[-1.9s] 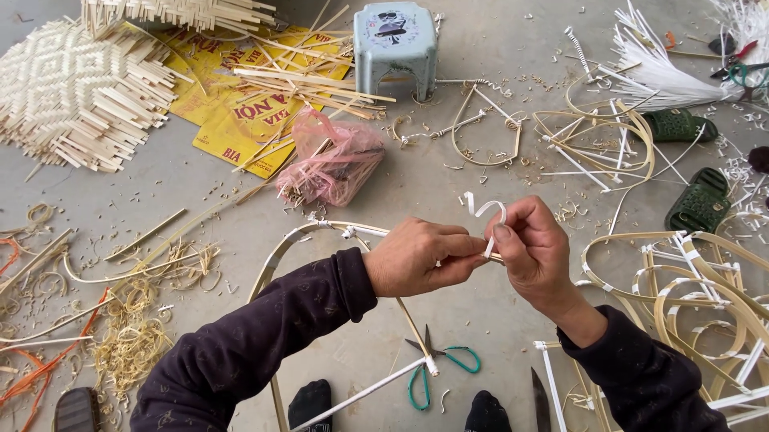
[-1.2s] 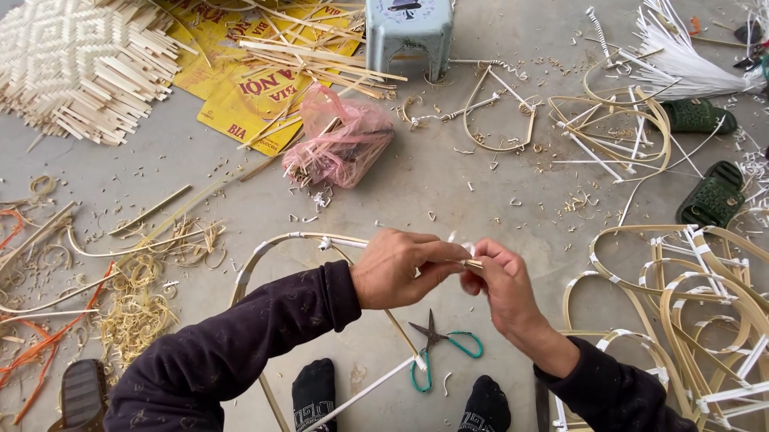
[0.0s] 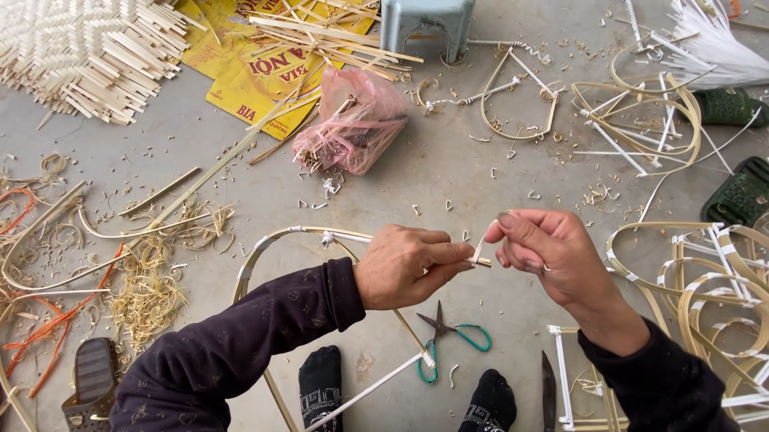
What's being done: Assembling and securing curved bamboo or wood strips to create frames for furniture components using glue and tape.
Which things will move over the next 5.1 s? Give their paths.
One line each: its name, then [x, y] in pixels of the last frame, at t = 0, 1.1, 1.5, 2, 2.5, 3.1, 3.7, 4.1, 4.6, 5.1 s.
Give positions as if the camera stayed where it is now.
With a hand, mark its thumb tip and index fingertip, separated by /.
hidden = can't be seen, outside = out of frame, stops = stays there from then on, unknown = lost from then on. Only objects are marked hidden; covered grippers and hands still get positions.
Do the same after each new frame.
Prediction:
curved bamboo frame with white bindings: [327, 300] [328, 264] [330, 294] [330, 292] [329, 295] [331, 266] [338, 275] [336, 284] stops
left hand: [463, 269]/[471, 254] [450, 277]/[463, 262] [469, 280]/[479, 266] [474, 283]/[482, 267] [471, 280]/[479, 262] [460, 204]/[469, 190] [467, 225]/[487, 209] [471, 231]/[489, 214] [467, 225]/[479, 212] [468, 228]/[480, 215]
right hand: [506, 222]/[488, 243] [477, 244]/[458, 261] [530, 240]/[504, 258] [525, 235]/[501, 253] [515, 238]/[498, 253] [480, 249]/[475, 214] [489, 238]/[481, 218] [491, 241]/[483, 224] [496, 244]/[488, 236] [484, 237]/[494, 232]

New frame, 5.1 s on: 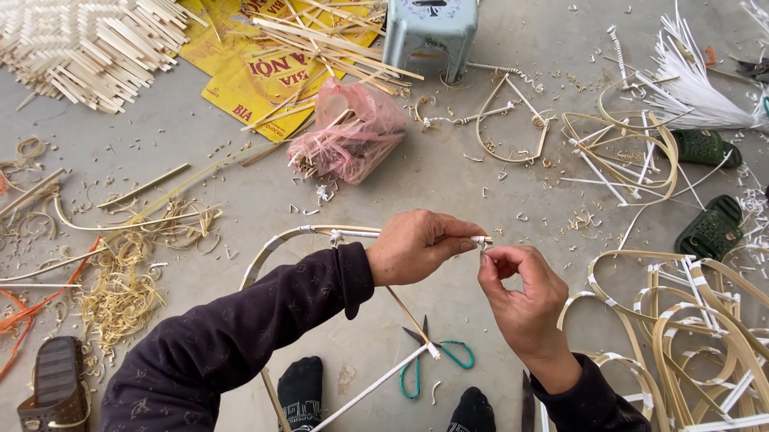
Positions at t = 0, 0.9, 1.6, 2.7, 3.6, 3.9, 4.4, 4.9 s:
curved bamboo frame with white bindings: [336, 300] [331, 303] [330, 302] [339, 300] [332, 309] [331, 318] [334, 317] [329, 326]
left hand: [470, 248]/[481, 235] [470, 251]/[480, 239] [467, 254]/[476, 243] [466, 266]/[465, 269] [470, 269]/[487, 260] [467, 273]/[485, 267] [475, 280]/[491, 272] [479, 299]/[495, 291]
right hand: [485, 257]/[495, 253] [491, 260]/[489, 251] [496, 258]/[488, 256] [472, 258]/[476, 254] [485, 273]/[493, 272] [479, 282]/[490, 277] [487, 294]/[490, 291] [495, 293]/[496, 263]

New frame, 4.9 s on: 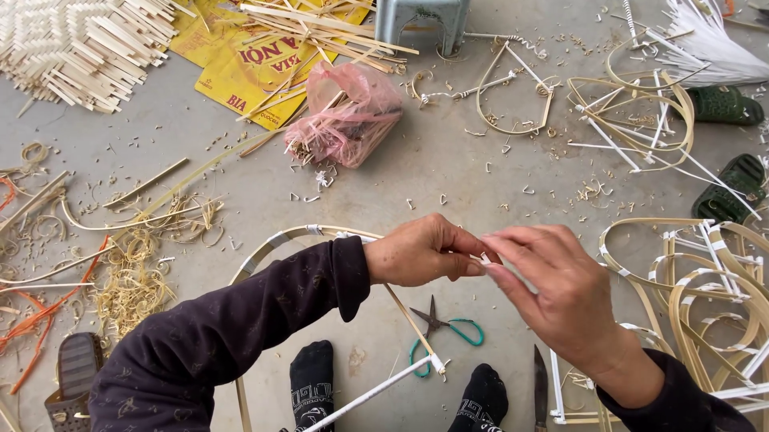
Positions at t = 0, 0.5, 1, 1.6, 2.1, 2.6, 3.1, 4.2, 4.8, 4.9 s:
curved bamboo frame with white bindings: [330, 306] [331, 303] [334, 314] [328, 314] [311, 268] [297, 270] [287, 283] [307, 322] [299, 328] [304, 329]
teal-handled scissors: [439, 330] [439, 330] [439, 330] [439, 330] [436, 328] [441, 325] [507, 286] [528, 257] [550, 270] [569, 285]
left hand: [480, 271]/[496, 262] [467, 277]/[475, 279] [474, 281]/[485, 281] [462, 277]/[466, 272] [423, 211]/[421, 209] [417, 227]/[420, 221] [422, 262]/[450, 227] [445, 231]/[467, 222] [463, 254]/[484, 253] [465, 255]/[484, 256]
right hand: [493, 263]/[493, 232] [477, 272]/[483, 263] [492, 244]/[480, 238] [469, 248]/[476, 251] [414, 349]/[427, 322] [444, 345]/[456, 319] [493, 313]/[506, 283] [505, 272]/[541, 242] [521, 269]/[550, 257] [526, 269]/[556, 254]

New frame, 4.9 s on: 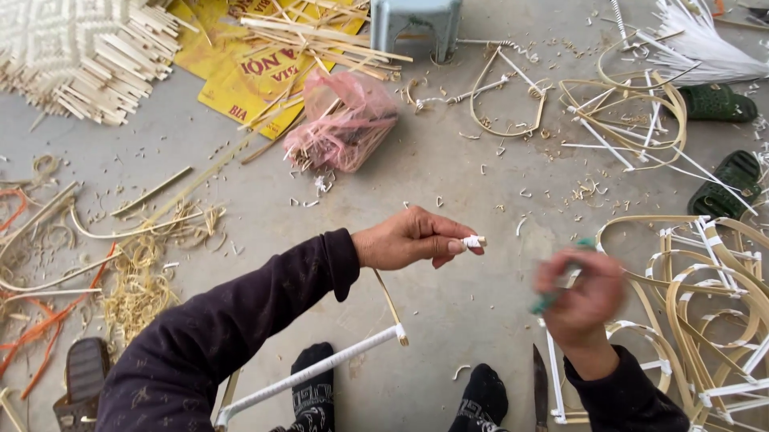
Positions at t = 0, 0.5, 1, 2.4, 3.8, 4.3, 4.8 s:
curved bamboo frame with white bindings: [306, 324] [376, 189] [443, 212] [378, 259] [383, 264] [379, 252] [389, 269]
teal-handled scissors: [562, 276] [487, 278] [471, 308] stops
left hand: [462, 251]/[481, 252] [413, 141]/[429, 127] [440, 165]/[452, 130] [415, 272]/[425, 270] [419, 280]/[431, 281] [418, 272]/[421, 285] [427, 288]/[432, 299]
right hand: [522, 264]/[550, 249] [489, 288]/[500, 275] [438, 242]/[418, 248] [428, 269]/[431, 259] [466, 186]/[464, 182] [411, 261]/[412, 260] [415, 255]/[419, 245]

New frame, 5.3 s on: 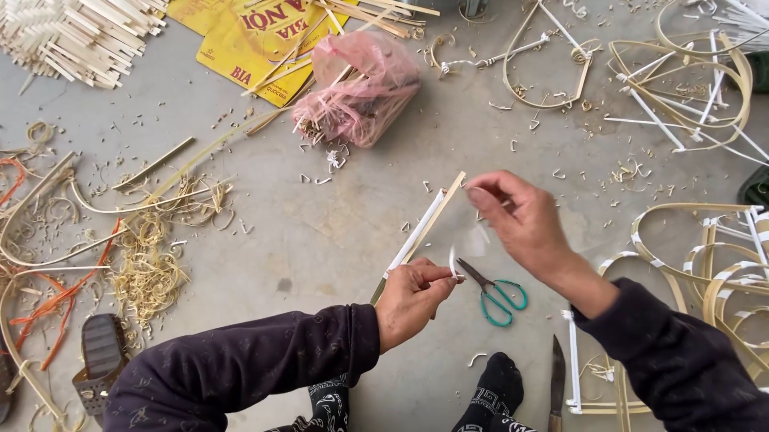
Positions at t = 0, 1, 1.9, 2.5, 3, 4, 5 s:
curved bamboo frame with white bindings: [406, 258] [411, 266] [396, 264] [355, 296] [279, 373] [263, 375] [287, 373]
left hand: [451, 283]/[461, 284] [412, 221]/[415, 165] [415, 239]/[423, 204] [374, 231]/[377, 223] [330, 290]/[343, 278] [313, 305]/[326, 299] [387, 355]/[368, 267]
right hand: [473, 193]/[470, 193] [469, 281]/[471, 274] [437, 316]/[442, 308] [420, 306]/[425, 300] [405, 306]/[407, 300] [382, 313]/[380, 306] [387, 297]/[390, 291]

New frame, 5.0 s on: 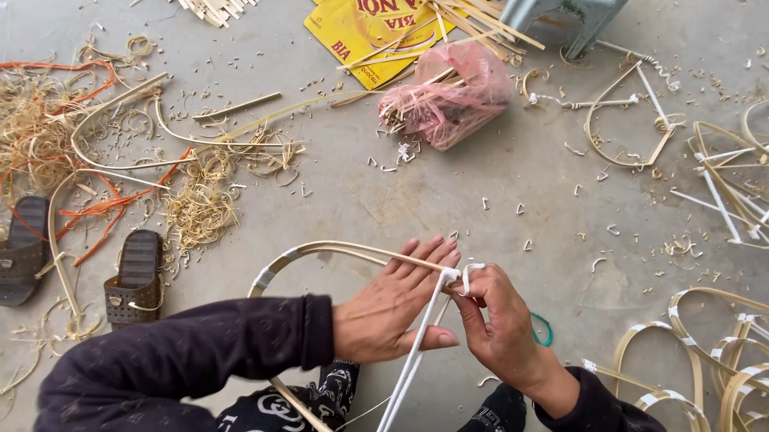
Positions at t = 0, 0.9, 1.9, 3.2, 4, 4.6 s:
curved bamboo frame with white bindings: [348, 330] [346, 326] [342, 322] [351, 333] [348, 320] [363, 320]
left hand: [451, 342]/[455, 255] [445, 335]/[450, 305] [428, 304]/[456, 294] [438, 305]/[459, 303] [433, 273]/[451, 269] [445, 273]/[467, 267]
right hand: [456, 289]/[464, 284] [462, 276]/[463, 280] [453, 307]/[454, 315] [482, 248]/[479, 254] [494, 284]/[489, 272] [480, 278]/[467, 280]

